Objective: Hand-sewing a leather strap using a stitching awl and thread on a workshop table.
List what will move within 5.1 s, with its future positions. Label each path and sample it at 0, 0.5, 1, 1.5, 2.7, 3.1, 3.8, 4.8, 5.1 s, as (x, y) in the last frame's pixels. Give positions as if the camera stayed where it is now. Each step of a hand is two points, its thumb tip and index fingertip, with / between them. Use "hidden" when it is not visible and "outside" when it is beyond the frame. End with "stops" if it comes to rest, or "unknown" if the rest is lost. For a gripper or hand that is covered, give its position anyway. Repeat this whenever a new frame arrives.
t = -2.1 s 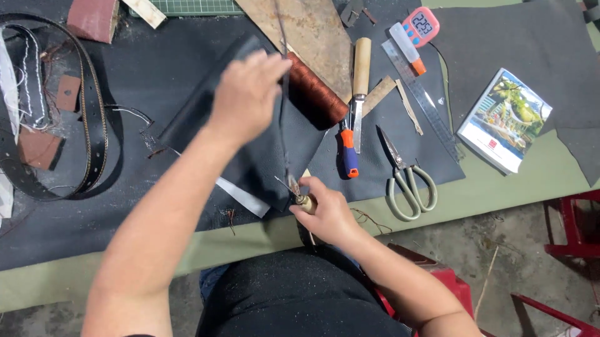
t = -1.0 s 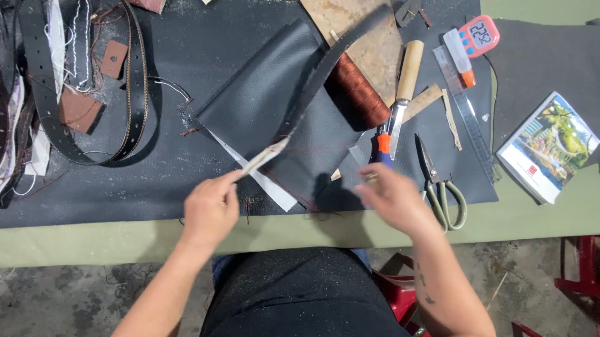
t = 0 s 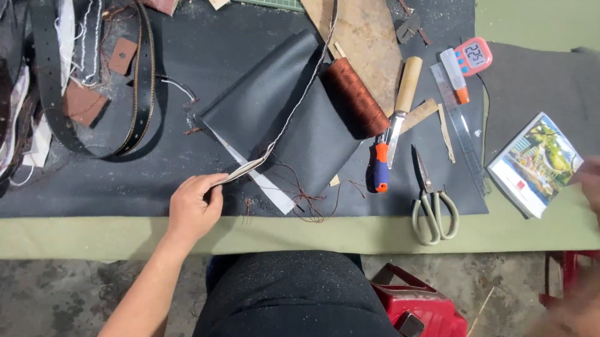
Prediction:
black leather strap: (296, 105) (303, 119) (379, 160) (353, 159) (357, 157) (351, 162) stops
wooden-handled stitching awl: (326, 140) (306, 119) (444, 163) (326, 180) hidden (328, 165) (356, 139) (359, 123) (360, 119)
flat tan stiffener strip: (242, 171) (246, 163) (279, 155) (288, 161) (289, 160) hidden hidden (289, 162) (290, 163)
loose brown sewing thread: (308, 202) (310, 201) (310, 201) hidden hidden (339, 119) (340, 123) stops
left hand: (218, 187)/(228, 179) (217, 185)/(224, 181) (252, 159)/(258, 150) (259, 163)/(264, 162) (258, 162)/(265, 161) (256, 168)/(261, 164) stops

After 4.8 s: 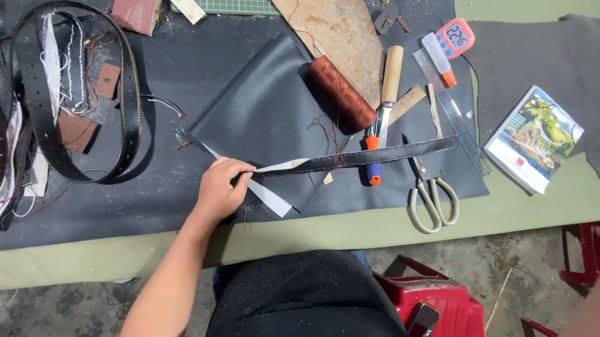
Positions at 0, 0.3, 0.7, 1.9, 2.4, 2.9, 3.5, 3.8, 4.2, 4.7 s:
black leather strap: (345, 160) (345, 160) (345, 159) (346, 151) (339, 151) (340, 153) (338, 152) (339, 152) (333, 151) (331, 171)
wooden-handled stitching awl: (342, 121) (342, 116) (345, 126) (323, 164) (323, 165) (320, 169) (316, 168) (315, 167) (352, 190) (355, 160)
loose brown sewing thread: (323, 123) (323, 124) (333, 126) stops
left hand: (248, 172)/(255, 170) (246, 172)/(252, 173) (250, 174)/(253, 174) (253, 162)/(258, 158) (296, 155)/(292, 157) (295, 158)/(291, 164) (291, 161)/(291, 165) (294, 162)/(294, 163) (291, 157)/(292, 158) (295, 180)/(300, 177)

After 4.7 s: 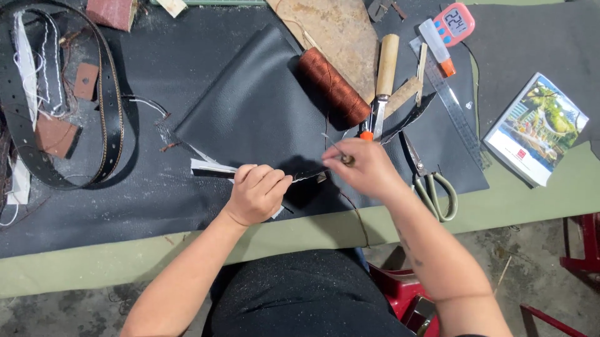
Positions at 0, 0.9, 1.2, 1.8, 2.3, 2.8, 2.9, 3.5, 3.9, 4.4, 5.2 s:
black leather strap: (322, 171) (328, 169) (327, 166) (327, 155) (325, 155) (324, 152) (323, 149) (322, 148) (322, 148) (320, 148) (317, 144)
wooden-handled stitching awl: (347, 159) hidden hidden hidden (311, 182) (304, 192) (298, 195) (299, 193) (299, 192) (299, 192) (305, 193)
loose brown sewing thread: (327, 126) (334, 135) (311, 133) stops
left hand: (284, 182)/(290, 178) (282, 179)/(289, 176) (279, 171)/(284, 175) (277, 161)/(278, 158) (277, 161)/(276, 162) (272, 161)/(273, 164) (271, 161)/(272, 164) (270, 161)/(271, 163) (270, 161)/(271, 163) (270, 161)/(271, 162) (264, 163)/(261, 164)
right hand: (326, 163)/(325, 161) (329, 159)/(330, 160) (350, 69)/(347, 63) unknown

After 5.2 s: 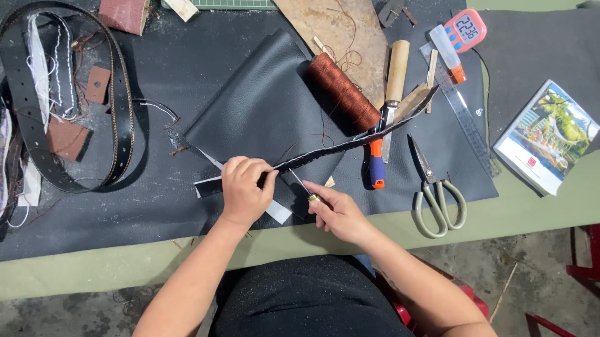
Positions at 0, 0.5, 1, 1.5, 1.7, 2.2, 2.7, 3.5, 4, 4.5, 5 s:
wooden-handled stitching awl: (314, 199) (289, 172) (290, 174) (287, 174) (288, 175) (291, 178) (293, 178) (302, 183) (302, 181) (301, 181) (336, 167)
flat tan stiffener strip: hidden hidden hidden hidden hidden hidden hidden (232, 184) (151, 178) stops
left hand: (274, 169)/(272, 170) (271, 171)/(266, 174) (268, 174)/(262, 176) (267, 177)/(269, 178) (267, 176)/(269, 179) (269, 177)/(267, 182) (271, 176)/(271, 179) (207, 189)/(213, 186) (131, 190)/(131, 184) (281, 183)/(281, 182) (277, 175)/(278, 174)
right hand: (313, 204)/(305, 184) (282, 174)/(283, 168) (283, 173)/(284, 171) (280, 174)/(279, 170) (280, 174)/(280, 172) (283, 177)/(282, 177) (284, 175)/(285, 177) (292, 181)/(291, 181) (292, 181)/(292, 181) (293, 181)/(291, 178) (314, 171)/(314, 163)

